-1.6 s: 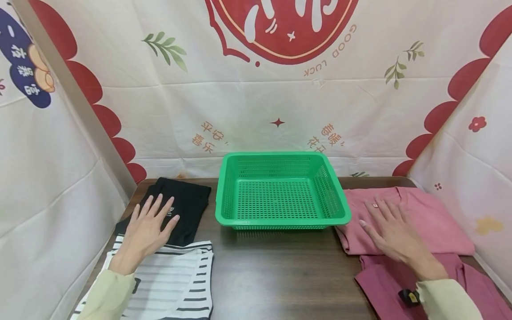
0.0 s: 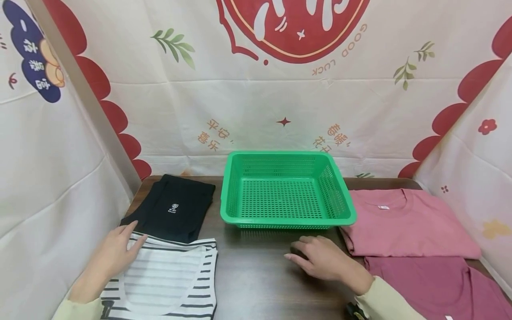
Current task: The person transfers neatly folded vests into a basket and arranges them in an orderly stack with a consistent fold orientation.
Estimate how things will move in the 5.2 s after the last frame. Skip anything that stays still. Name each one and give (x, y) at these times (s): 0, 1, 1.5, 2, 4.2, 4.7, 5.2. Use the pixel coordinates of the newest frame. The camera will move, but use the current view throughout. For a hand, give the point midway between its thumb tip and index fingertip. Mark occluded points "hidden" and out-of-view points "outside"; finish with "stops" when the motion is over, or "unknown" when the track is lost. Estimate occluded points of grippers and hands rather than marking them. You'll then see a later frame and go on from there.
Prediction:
left hand: (149, 230) (128, 255) unknown
right hand: (297, 253) (252, 256) (238, 251) (230, 249) (205, 270) (206, 268) (215, 267)

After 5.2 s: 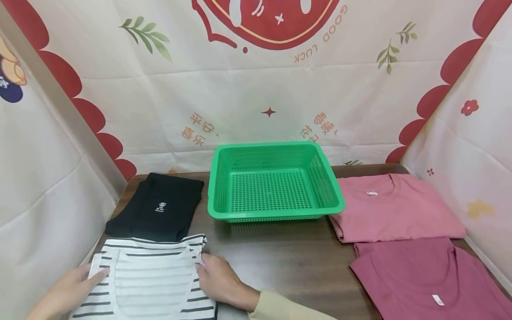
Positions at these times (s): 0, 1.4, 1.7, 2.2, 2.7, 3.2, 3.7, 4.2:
white vest with black stripes: (150, 284) (176, 259) (188, 247) (213, 232) (236, 217) (253, 202) (264, 190) (271, 183)
left hand: (115, 267) (137, 235) (147, 225) (171, 208) (197, 196) (213, 180) (226, 170) (236, 163)
right hand: (204, 265) (233, 236) (244, 222) (269, 204) (292, 190) (306, 174) (315, 162) (320, 154)

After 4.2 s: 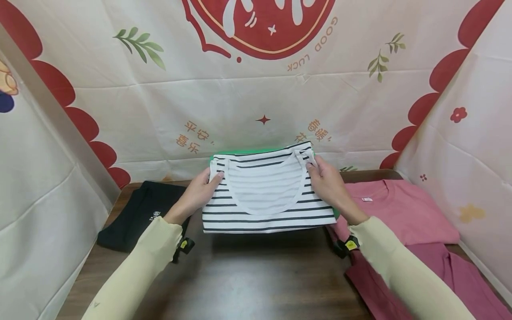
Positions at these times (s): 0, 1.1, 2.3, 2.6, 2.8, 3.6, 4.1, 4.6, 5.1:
left hand: (230, 170) (236, 165) (237, 172) (237, 173) (236, 173) (238, 178) (237, 182) stops
right hand: (315, 160) (313, 159) (308, 167) (308, 168) (307, 169) (306, 170) (305, 173) stops

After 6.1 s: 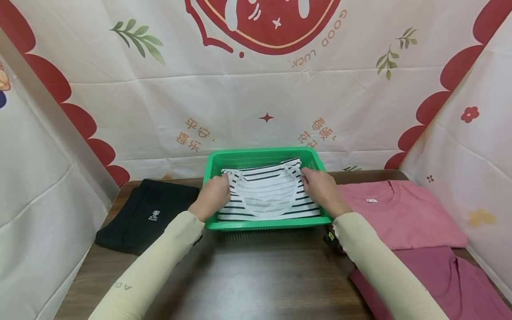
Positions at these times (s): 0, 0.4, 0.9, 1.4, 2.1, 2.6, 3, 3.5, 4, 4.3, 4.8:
left hand: (236, 183) (235, 183) (236, 190) (237, 196) (242, 196) (228, 201) (217, 209) (196, 217) (176, 219) (164, 217) (151, 209)
right hand: (308, 175) (309, 174) (308, 180) (307, 182) (303, 178) (282, 191) (255, 209) (227, 234) (206, 254) (203, 260) (197, 255)

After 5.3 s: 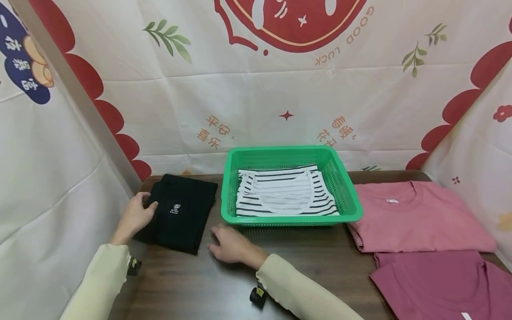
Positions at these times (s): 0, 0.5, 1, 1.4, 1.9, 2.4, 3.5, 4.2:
black vest with white logo: (174, 212) (175, 212) (175, 212) (177, 213) (176, 221) (179, 229) (182, 231) (183, 231)
left hand: (160, 198) (158, 198) (155, 200) (156, 204) (160, 211) (168, 223) stops
right hand: (217, 238) (215, 234) (215, 228) (213, 221) (215, 223) (214, 230) (211, 230) (217, 223)

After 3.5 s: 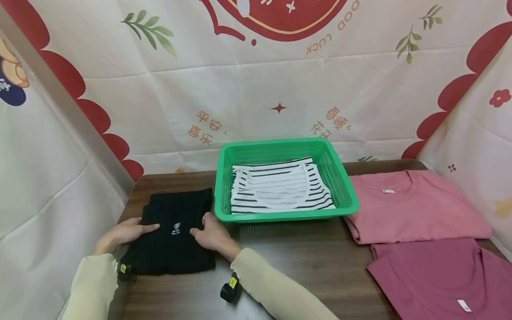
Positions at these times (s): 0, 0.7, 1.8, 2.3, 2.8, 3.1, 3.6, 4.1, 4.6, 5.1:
black vest with white logo: (173, 232) (174, 232) (170, 231) (167, 230) (166, 226) (167, 223) (171, 216) (176, 211) (182, 207) (193, 203)
left hand: (165, 224) (164, 223) (153, 224) (150, 221) (149, 216) (155, 216) (159, 211) (162, 209) (167, 203) (176, 200)
right hand: (205, 229) (211, 221) (204, 215) (200, 214) (202, 210) (203, 206) (206, 200) (214, 195) (223, 190) (236, 186)

